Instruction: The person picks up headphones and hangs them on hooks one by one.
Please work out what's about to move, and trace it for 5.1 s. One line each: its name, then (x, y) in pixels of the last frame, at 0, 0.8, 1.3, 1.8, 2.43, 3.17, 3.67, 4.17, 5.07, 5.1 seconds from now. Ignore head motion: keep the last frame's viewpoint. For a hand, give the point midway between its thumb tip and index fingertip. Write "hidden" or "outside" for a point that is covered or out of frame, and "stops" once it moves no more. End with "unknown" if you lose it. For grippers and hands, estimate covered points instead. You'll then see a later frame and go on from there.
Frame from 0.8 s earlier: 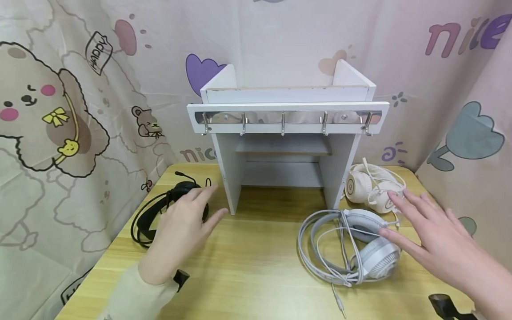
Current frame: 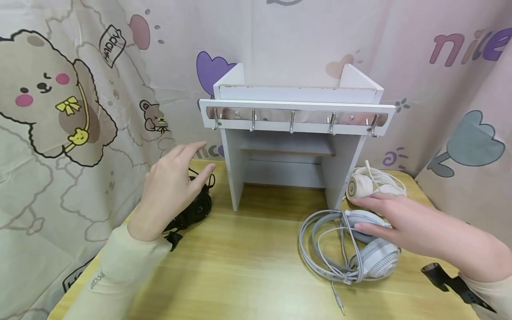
left hand: (203, 155) (202, 119) (219, 104) (239, 98) stops
right hand: (350, 217) (339, 206) (332, 200) (324, 202) (306, 213) (311, 223) unknown

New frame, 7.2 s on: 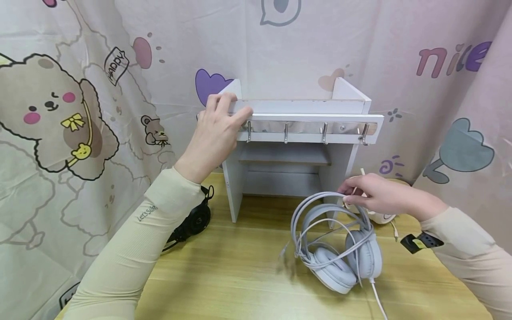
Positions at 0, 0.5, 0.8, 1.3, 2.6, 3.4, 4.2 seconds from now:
gray headset: (338, 243) (334, 236) (334, 236) (329, 229) (330, 211) (337, 204) (351, 190)
right hand: (337, 200) (343, 197) (345, 198) (349, 197) (362, 188) (375, 181) (395, 166)

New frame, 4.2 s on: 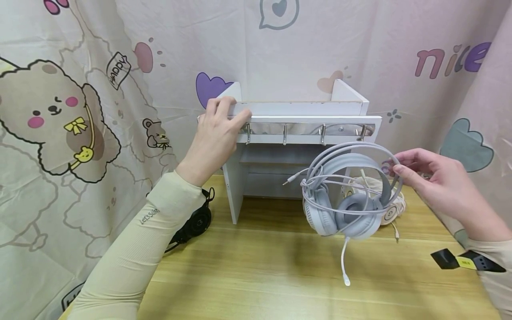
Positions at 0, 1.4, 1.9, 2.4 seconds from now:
gray headset: (350, 191) (358, 186) (358, 185) (362, 186)
right hand: (393, 167) (399, 168) (398, 169) (409, 167)

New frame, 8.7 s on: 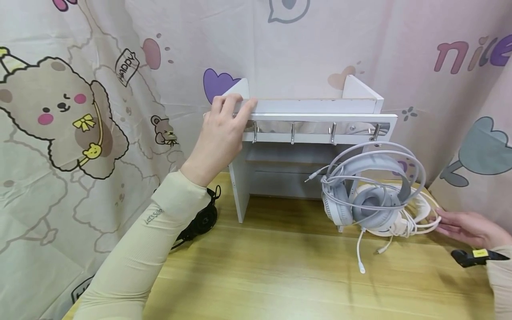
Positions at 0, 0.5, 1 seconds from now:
white headset: hidden (399, 207) (407, 195)

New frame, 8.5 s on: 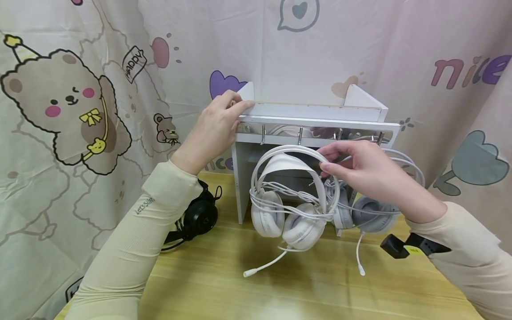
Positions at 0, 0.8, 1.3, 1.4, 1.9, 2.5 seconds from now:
white headset: (291, 197) (290, 191) (289, 188) stops
right hand: (314, 163) (310, 157) (307, 155) stops

